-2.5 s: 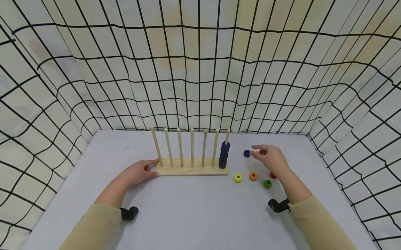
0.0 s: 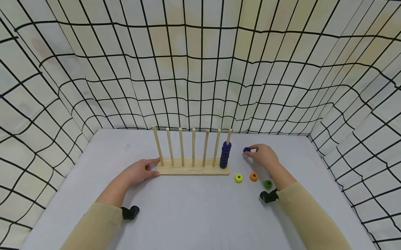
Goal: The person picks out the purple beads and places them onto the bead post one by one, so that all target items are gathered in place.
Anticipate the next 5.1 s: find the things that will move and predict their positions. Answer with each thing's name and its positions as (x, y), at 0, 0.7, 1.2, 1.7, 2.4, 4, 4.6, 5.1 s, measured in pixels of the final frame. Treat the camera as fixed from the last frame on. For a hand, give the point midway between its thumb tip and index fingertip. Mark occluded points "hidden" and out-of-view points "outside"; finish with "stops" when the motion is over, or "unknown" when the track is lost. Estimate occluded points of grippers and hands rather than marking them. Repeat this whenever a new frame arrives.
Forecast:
purple bead: (247, 150) (244, 148) (244, 146) (243, 145) (244, 140) (237, 129) (233, 127) (231, 128)
right hand: (239, 151) (237, 149) (237, 147) (235, 145) (236, 140) (228, 128) (224, 128) (222, 128)

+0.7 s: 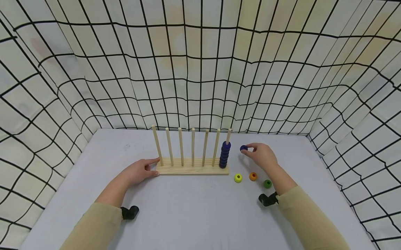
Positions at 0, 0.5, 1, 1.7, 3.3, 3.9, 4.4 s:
purple bead: (244, 148) (244, 146) (243, 144) (244, 139) (236, 128) (232, 127) (230, 128)
right hand: (236, 149) (236, 147) (235, 145) (235, 140) (227, 128) (224, 127) (221, 128)

